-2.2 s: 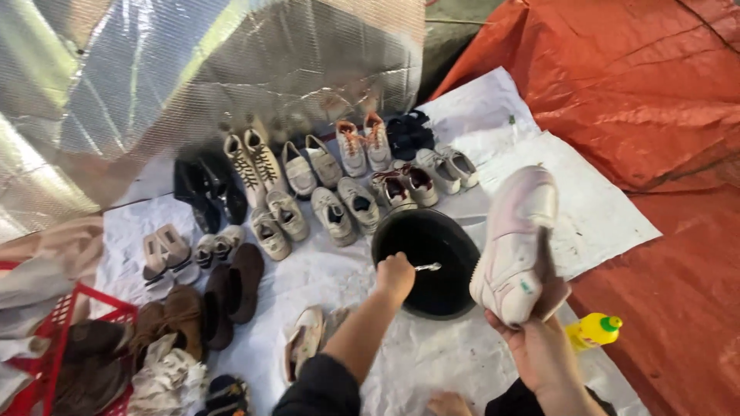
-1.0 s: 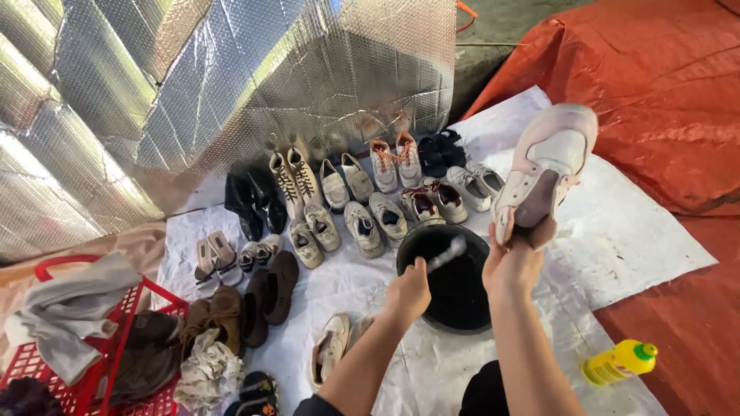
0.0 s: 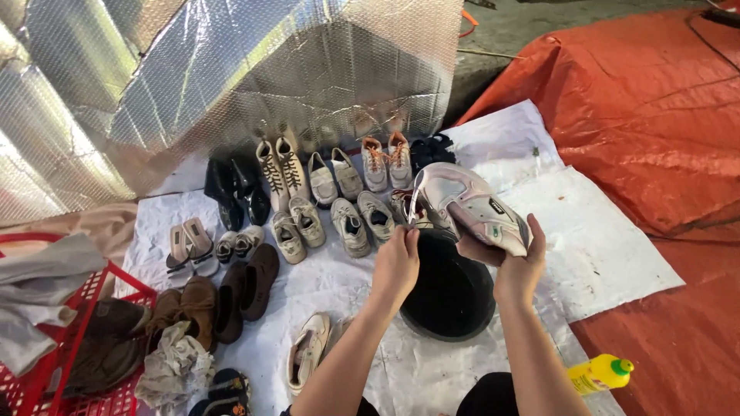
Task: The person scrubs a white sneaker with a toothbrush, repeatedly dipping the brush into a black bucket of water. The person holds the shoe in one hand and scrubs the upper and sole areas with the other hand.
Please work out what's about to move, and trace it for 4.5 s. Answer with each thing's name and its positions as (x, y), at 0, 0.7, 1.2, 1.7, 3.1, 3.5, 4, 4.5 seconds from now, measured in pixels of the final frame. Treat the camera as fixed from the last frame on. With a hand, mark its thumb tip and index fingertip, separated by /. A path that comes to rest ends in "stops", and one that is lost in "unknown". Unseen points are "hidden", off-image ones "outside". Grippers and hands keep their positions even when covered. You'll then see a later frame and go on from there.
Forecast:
white and pink high-top sneaker: (472, 210) (459, 217) (458, 226) (464, 229) (459, 221) (417, 229) (444, 236) (475, 204)
toothbrush: (414, 208) (402, 226) (404, 224) (404, 222) (369, 207) (339, 215) (362, 204) hidden
left hand: (414, 230)/(411, 246) (414, 249)/(409, 251) (413, 249)/(411, 257) (412, 252)/(418, 259) (389, 215)/(380, 213) (359, 222)/(354, 204) (381, 221)/(379, 208) (417, 307)/(419, 307)
right hand: (512, 240)/(534, 219) (496, 246)/(509, 204) (493, 253)/(498, 208) (497, 241)/(507, 203) (504, 246)/(526, 226) (480, 252)/(491, 212) (500, 223)/(477, 229) (515, 223)/(500, 219)

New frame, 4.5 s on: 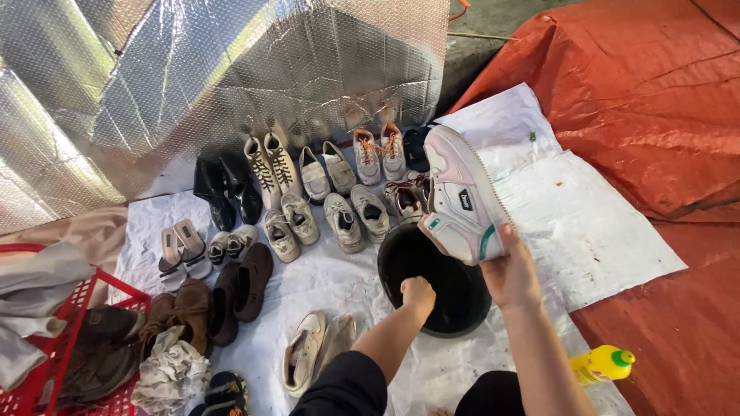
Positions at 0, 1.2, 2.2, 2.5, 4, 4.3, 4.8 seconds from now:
white and pink high-top sneaker: (462, 199) (452, 218) (447, 227) (448, 225) (430, 229) (452, 252) (488, 239)
toothbrush: hidden (410, 213) (405, 221) (406, 221) (389, 215) (415, 223) (415, 227)
left hand: (412, 302)/(414, 303) (398, 235)/(400, 238) (396, 249)/(396, 248) (405, 252)/(401, 250) (412, 234)/(406, 225) (438, 257)/(427, 233) (419, 306)/(414, 305)
right hand: (504, 217)/(489, 213) (469, 245)/(477, 227) (465, 248)/(470, 225) (467, 247)/(473, 225) (455, 274)/(451, 232) (459, 259)/(462, 220) (500, 256)/(497, 219)

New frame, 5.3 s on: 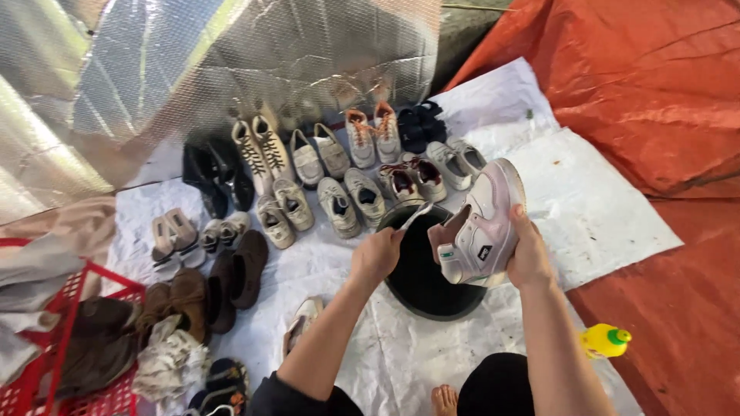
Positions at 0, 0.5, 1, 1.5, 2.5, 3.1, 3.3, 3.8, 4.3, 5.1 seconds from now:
white and pink high-top sneaker: (481, 226) (461, 241) (458, 228) (457, 222) (454, 234) (453, 216) (443, 203) (435, 205) (453, 200) (490, 189)
toothbrush: (413, 217) (403, 209) (392, 193) (413, 211) (411, 208) (396, 197) (351, 192) (366, 204) (390, 182) (408, 258)
left hand: (398, 237)/(397, 246) (402, 219)/(399, 221) (383, 215)/(383, 220) (395, 220)/(391, 226) (398, 228)/(388, 238) (407, 218)/(414, 217) (386, 211)/(381, 210) (393, 216)/(386, 204) (385, 231)/(391, 225) (424, 290)/(425, 290)
right hand: (517, 203)/(494, 205) (460, 216)/(466, 204) (444, 225)/(471, 194) (442, 232)/(471, 190) (468, 243)/(464, 198) (463, 245)/(472, 182) (466, 231)/(469, 188) (499, 207)/(472, 210) (495, 210)/(495, 203) (551, 208)/(531, 212)

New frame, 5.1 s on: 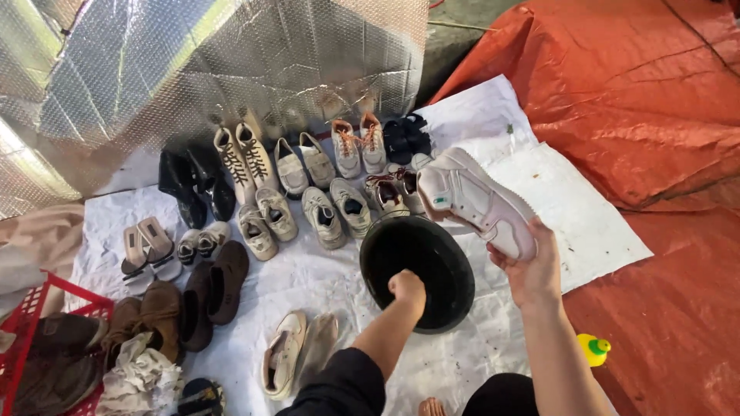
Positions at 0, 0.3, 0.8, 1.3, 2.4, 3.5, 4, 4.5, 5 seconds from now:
white and pink high-top sneaker: (476, 201) (477, 198) (465, 195) (442, 204) (442, 208) (471, 195) (461, 198) (448, 207) (456, 197)
toothbrush: (393, 269) (397, 288) (382, 221) (403, 202) (449, 218) hidden (398, 205) (407, 208) (447, 230)
left hand: (408, 301)/(409, 300) (384, 289)/(383, 290) (368, 255)/(369, 242) (384, 245)/(396, 225) (421, 261)/(433, 238) (394, 303)/(393, 310) (382, 240)/(387, 218) (389, 240)/(400, 217) (399, 246)/(413, 223)
right hand: (535, 221)/(515, 225) (518, 220)/(516, 213) (500, 218)/(508, 203) (483, 221)/(487, 209) (498, 214)/(470, 223) (534, 218)/(476, 229) (512, 219)/(462, 234) (505, 216)/(460, 237) (505, 216)/(481, 222)

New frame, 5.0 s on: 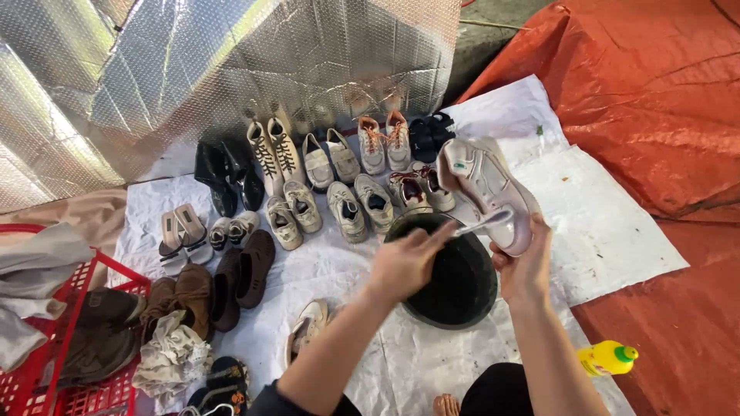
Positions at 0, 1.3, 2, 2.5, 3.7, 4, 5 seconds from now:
white and pink high-top sneaker: (486, 194) (463, 204) (455, 201) (442, 235) (481, 232) (480, 228) (463, 225)
toothbrush: (476, 225) (390, 188) (358, 190) (382, 197) (409, 260) (419, 207) (458, 216)
left hand: (427, 240)/(441, 217) (387, 233)/(392, 205) (358, 204)/(373, 202) (417, 223)/(406, 189) (394, 266)/(390, 266) (408, 255)/(411, 220) (437, 258)/(456, 219)
right hand: (536, 214)/(511, 220) (502, 221)/(505, 205) (503, 229)/(498, 202) (459, 266)/(490, 202) (474, 249)/(503, 217) (469, 238)/(512, 211) (456, 242)/(487, 208)

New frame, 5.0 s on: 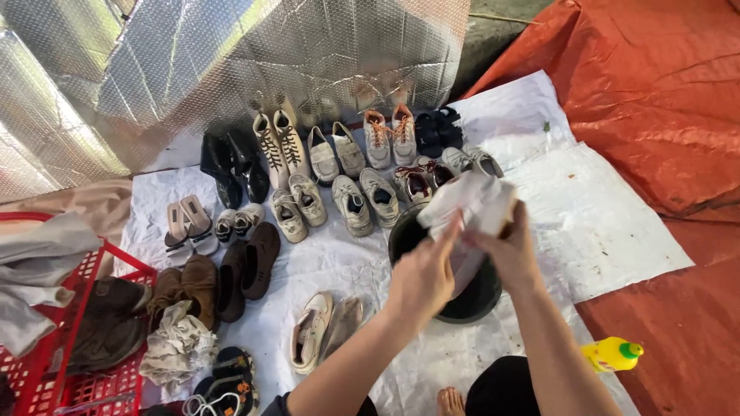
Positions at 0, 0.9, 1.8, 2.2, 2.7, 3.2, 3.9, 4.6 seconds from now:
white and pink high-top sneaker: (468, 220) (464, 216) (464, 225) (472, 225) (469, 225) (477, 221) (480, 222) (492, 213)
toothbrush: (465, 210) (468, 197) (479, 210) (471, 221) (477, 210) (476, 215) (473, 220) (417, 184)
left hand: (442, 253)/(463, 213) (442, 251)/(461, 209) (443, 262)/(464, 219) (444, 270)/(463, 228) (444, 266)/(464, 223) (450, 270)/(467, 227) (438, 256)/(467, 220) (404, 233)/(414, 194)
right hand: (461, 237)/(493, 203) (460, 230)/(490, 203) (463, 240)/(492, 198) (466, 236)/(503, 197) (464, 240)/(499, 197) (476, 234)/(508, 199) (476, 236)/(509, 199) (481, 224)/(526, 192)

